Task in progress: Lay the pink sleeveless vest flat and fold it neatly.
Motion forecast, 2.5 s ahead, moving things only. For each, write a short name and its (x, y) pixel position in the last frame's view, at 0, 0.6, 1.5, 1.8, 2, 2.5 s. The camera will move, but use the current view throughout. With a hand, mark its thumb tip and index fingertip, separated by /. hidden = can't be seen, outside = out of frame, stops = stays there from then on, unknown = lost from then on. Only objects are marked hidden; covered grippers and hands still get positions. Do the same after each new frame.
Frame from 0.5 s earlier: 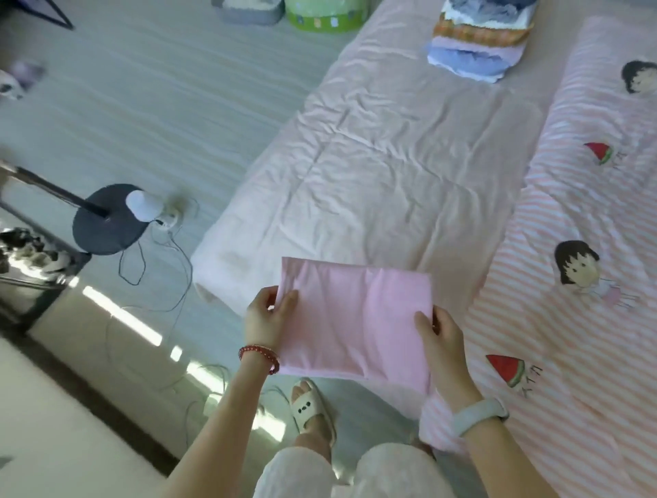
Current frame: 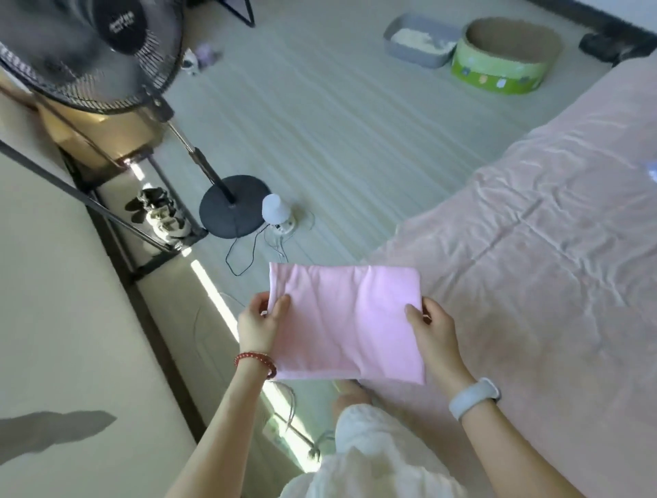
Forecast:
folded pink sleeveless vest: (347, 322) (287, 167) (498, 41) (602, 23) outside outside
left hand: (283, 295)/(280, 303) (247, 143)/(245, 147) (495, 3)/(493, 7) outside outside outside
right hand: (406, 306)/(406, 312) (334, 163)/(331, 165) (537, 58)/(539, 53) (633, 45)/(631, 47) outside outside

